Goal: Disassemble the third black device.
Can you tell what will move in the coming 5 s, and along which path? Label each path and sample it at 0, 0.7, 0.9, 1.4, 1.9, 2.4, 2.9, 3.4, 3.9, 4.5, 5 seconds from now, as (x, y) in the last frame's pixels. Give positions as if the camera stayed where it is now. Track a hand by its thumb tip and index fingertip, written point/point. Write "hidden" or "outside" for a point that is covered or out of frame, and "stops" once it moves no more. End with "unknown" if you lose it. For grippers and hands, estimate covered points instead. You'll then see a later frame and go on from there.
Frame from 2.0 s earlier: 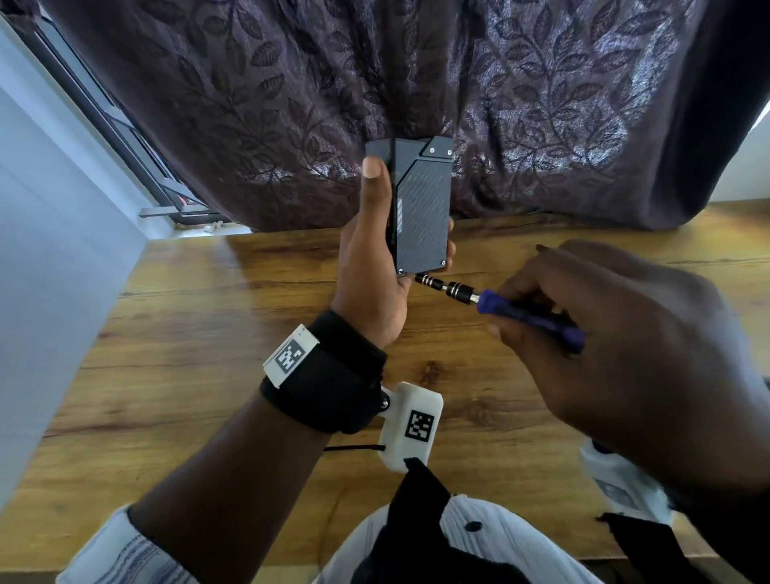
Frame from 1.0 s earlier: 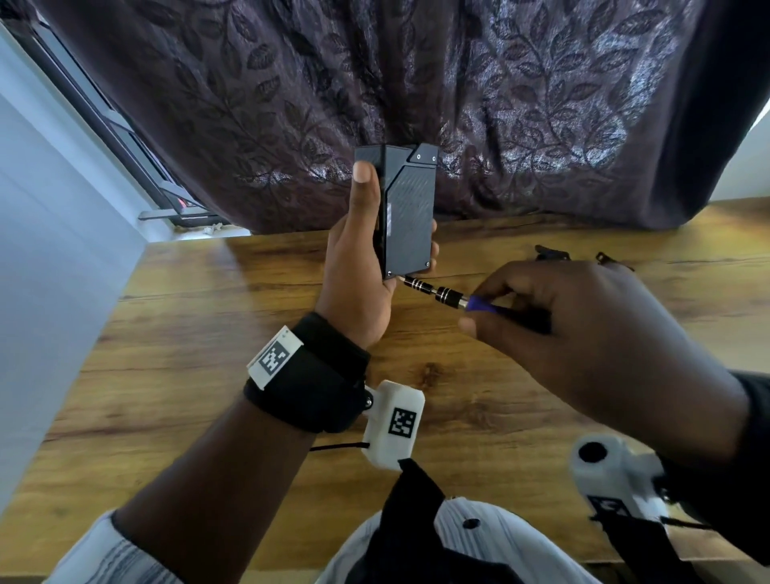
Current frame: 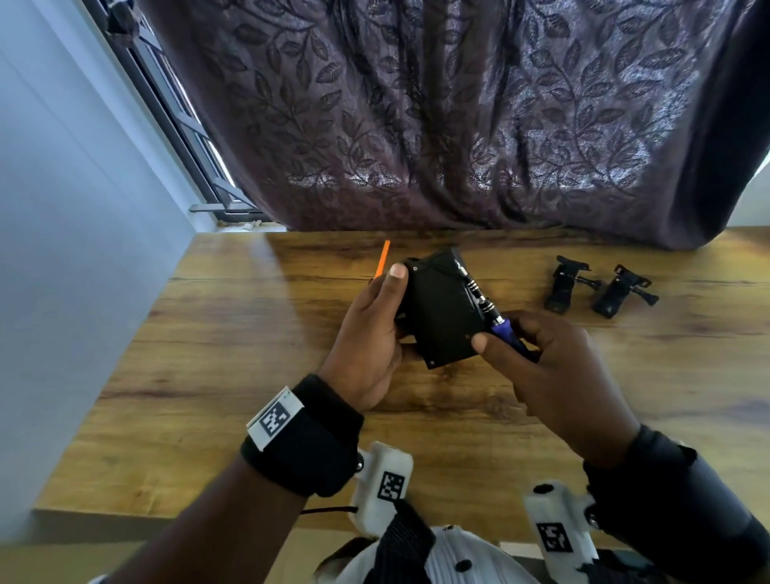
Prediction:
black carbon-pattern device: (440, 308) (384, 303) (382, 304) (413, 317) (485, 279) (463, 228) (430, 201) (420, 200) (430, 205) (441, 203) (442, 206)
blue-handled screwdriver: (499, 325) (441, 324) (438, 326) (467, 335) (544, 287) (546, 257) (587, 289) (560, 288) (546, 275) (544, 273) (553, 274)
left hand: (398, 265)/(428, 269) (368, 367)/(386, 280) (371, 339)/(382, 279) (394, 270)/(421, 280) (472, 250)/(479, 254) (497, 261)/(476, 223) (479, 256)/(428, 193) (463, 259)/(416, 193) (410, 179)/(440, 188) (412, 169)/(464, 184) (422, 171)/(468, 189)
right hand: (476, 339)/(481, 341) (435, 329)/(421, 361) (432, 334)/(418, 362) (452, 349)/(458, 372) (532, 299)/(525, 319) (552, 268)/(525, 270) (597, 300)/(577, 266) (574, 296)/(549, 268) (574, 291)/(562, 278) (570, 259)/(553, 273) (558, 249)/(591, 297)

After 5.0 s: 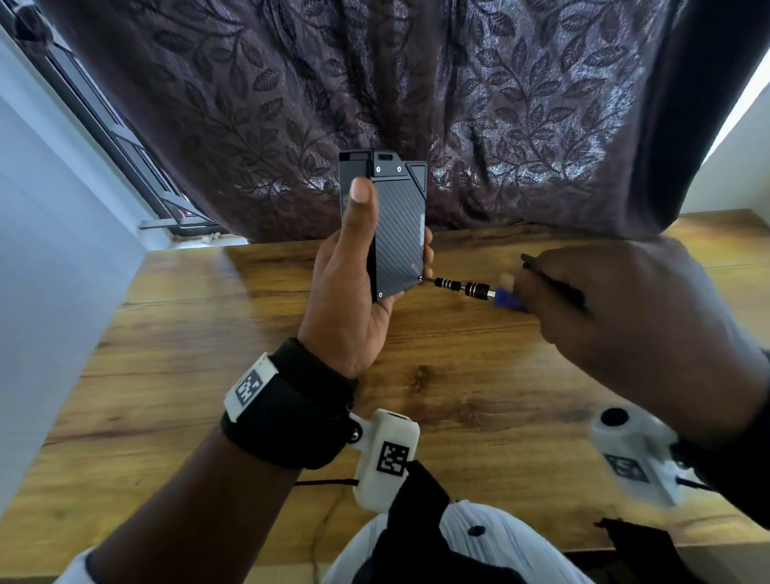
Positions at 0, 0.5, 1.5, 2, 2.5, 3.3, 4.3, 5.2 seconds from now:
black carbon-pattern device: (389, 225) (385, 220) (395, 216) (410, 232) (413, 256) (424, 262) (426, 265) (430, 269)
blue-handled screwdriver: (503, 297) (486, 291) (506, 299) (522, 306) (523, 322) (510, 255) (510, 268) (507, 271)
left hand: (362, 191)/(416, 204) (356, 186)/(409, 201) (367, 181)/(418, 196) (384, 198)/(431, 208) (386, 219)/(422, 225) (390, 219)/(449, 239) (397, 223)/(453, 244) (398, 232)/(455, 253)
right hand: (505, 272)/(543, 319) (484, 295)/(519, 307) (494, 321)/(514, 291) (516, 330)/(530, 285) (515, 348)/(504, 321) (509, 279)/(491, 216) (507, 290)/(489, 231) (506, 285)/(491, 232)

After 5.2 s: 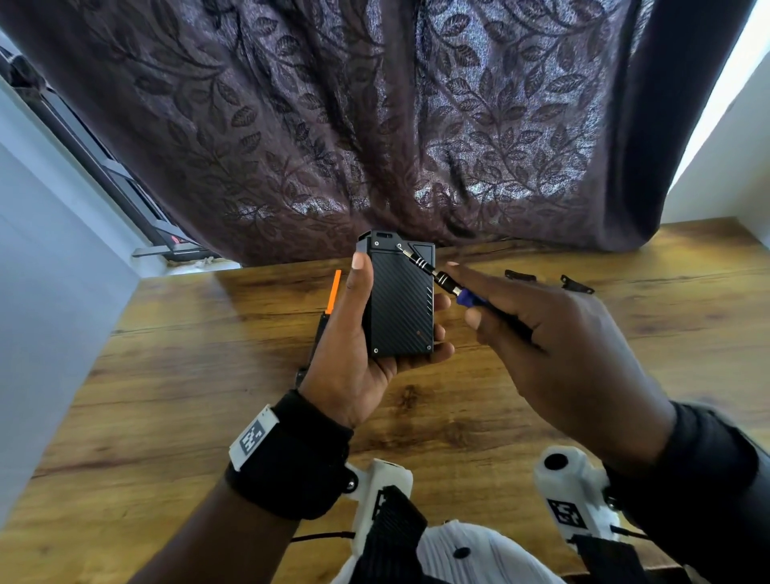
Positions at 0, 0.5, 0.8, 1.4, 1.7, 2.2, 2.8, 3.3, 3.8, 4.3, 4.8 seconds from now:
black carbon-pattern device: (398, 295) (399, 298) (399, 298) (400, 301) (405, 303) (402, 298) (388, 307) (387, 306) (381, 311) (393, 320) (379, 334)
blue-handled screwdriver: (467, 297) (470, 299) (472, 302) (473, 303) (483, 304) (494, 282) (458, 309) (455, 311) (471, 311) (495, 303) (471, 323)
left hand: (363, 261)/(425, 277) (364, 264)/(425, 282) (366, 264)/(425, 282) (368, 264)/(425, 286) (380, 265)/(423, 279) (368, 262)/(428, 275) (361, 267)/(401, 257) (357, 266)/(407, 264) (363, 273)/(388, 258) (388, 280)/(404, 269) (376, 293)/(394, 284)
right hand: (466, 311)/(450, 260) (472, 312)/(453, 264) (472, 314)/(456, 264) (479, 314)/(461, 262) (490, 318)/(461, 269) (492, 299)/(485, 258) (465, 331)/(436, 261) (459, 337)/(431, 267) (481, 327)/(429, 280) (502, 308)/(504, 316) (473, 308)/(507, 352)

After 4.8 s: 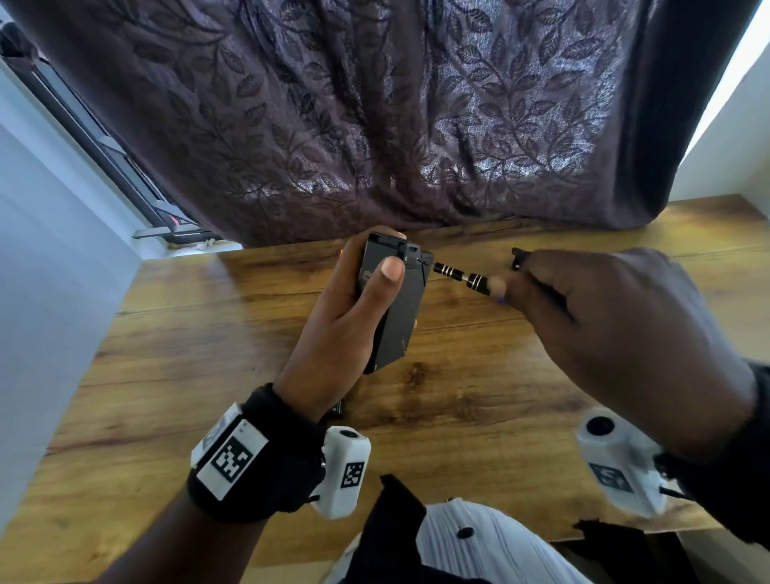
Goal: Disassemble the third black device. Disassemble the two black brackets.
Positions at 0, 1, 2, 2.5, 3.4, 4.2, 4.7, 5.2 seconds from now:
black carbon-pattern device: (397, 303) (332, 308) (306, 361) (257, 435) (300, 467) (299, 454) (299, 454) hidden
blue-handled screwdriver: (493, 288) (420, 306) (370, 353) (400, 402) (418, 442) (516, 360) (518, 381) (541, 413)
left hand: (394, 261)/(411, 253) (336, 266)/(354, 260) (305, 315)/(327, 314) (257, 400)/(275, 398) (299, 438)/(286, 428) (464, 372)/(446, 358) (492, 354)/(475, 339) (614, 369)/(605, 348)
right hand: (497, 272)/(529, 317) (403, 321)/(433, 298) (382, 345)/(367, 346) (411, 400)/(392, 404) (421, 451)/(407, 433) (517, 363)/(513, 360) (518, 365)/(527, 358) outside

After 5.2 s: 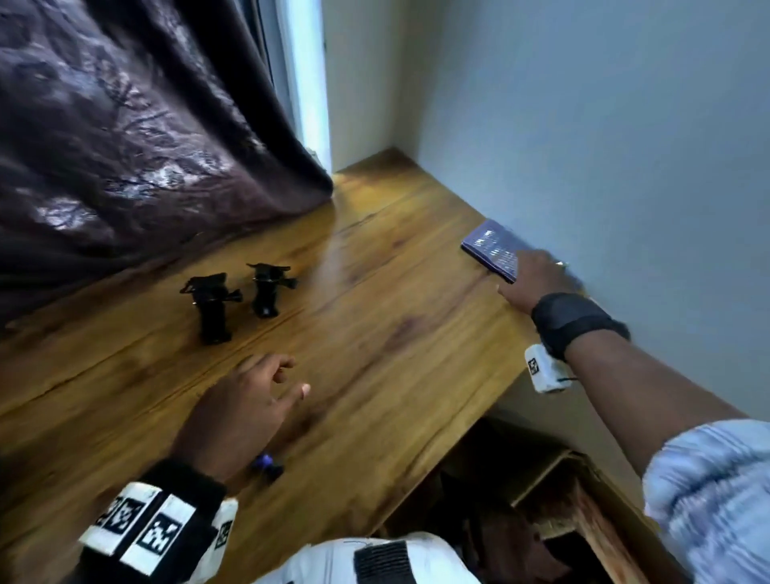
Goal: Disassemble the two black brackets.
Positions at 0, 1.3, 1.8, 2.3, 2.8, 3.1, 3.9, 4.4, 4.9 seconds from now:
screwdriver bit case with clear lid: (505, 254) (408, 365) (409, 361) (390, 366) (397, 366) (398, 369) (388, 373) (390, 372) (381, 380)
small blue bit holder strip: hidden hidden hidden (442, 369) (442, 369) (442, 369) (433, 364) (438, 358) (259, 430)
left hand: (306, 384)/(299, 361) (368, 389)/(362, 317) (366, 394)/(364, 336) (340, 318)/(331, 262) (348, 403)/(349, 315) (347, 409)/(350, 324) (355, 422)/(348, 333) (361, 419)/(347, 332) (262, 437)/(266, 389)
right hand: (500, 286)/(515, 265) (383, 374)/(373, 341) (383, 381)/(384, 377) (396, 290)/(389, 293) (391, 289)/(384, 282) (447, 316)/(431, 314) (436, 357)/(439, 362) (449, 344)/(450, 350) (272, 409)/(268, 405)

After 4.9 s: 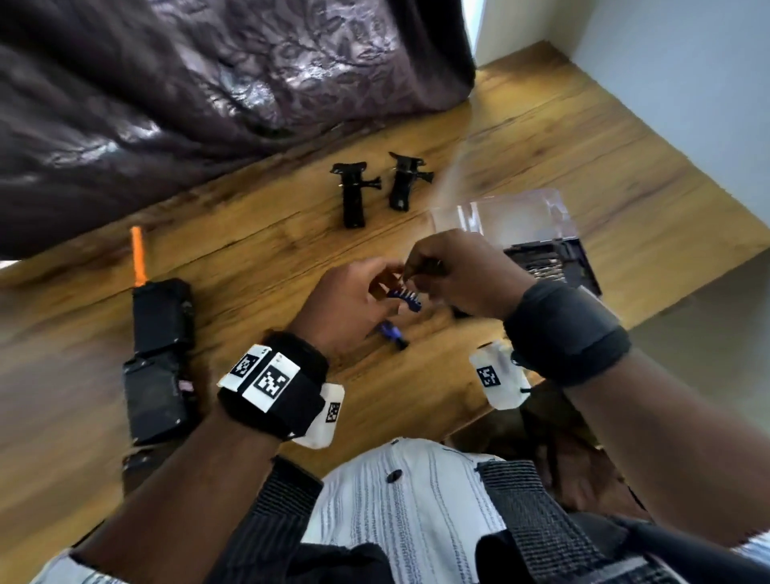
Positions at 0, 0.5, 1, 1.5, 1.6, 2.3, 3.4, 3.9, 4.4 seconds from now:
blue-handled screwdriver: (389, 329) (389, 329) (389, 329) (366, 311) (365, 311) (311, 285) (247, 295) (295, 355) (310, 358)
small blue bit holder strip: (405, 296) (331, 354) (328, 377) (331, 367) (331, 370) (329, 372) (329, 372) (329, 372) (337, 370)
small metal screwdriver bit: hidden hidden hidden hidden hidden (279, 218) (300, 241) (354, 367) (357, 370)
left hand: (402, 305)/(408, 266) (337, 360)/(332, 342) (338, 391)/(338, 354) (330, 367)/(333, 354) (330, 372)/(334, 359) (269, 256)/(284, 247) (263, 281)/(269, 313) (312, 387)/(321, 343) (327, 376)/(327, 362)
right hand: (415, 283)/(411, 279) (386, 285)/(371, 295) (356, 299)/(367, 297) (351, 303)/(364, 285) (350, 305)/(364, 286) (308, 271)/(316, 265) (299, 227)/(306, 239) (357, 349)/(357, 355) (369, 368)/(358, 368)

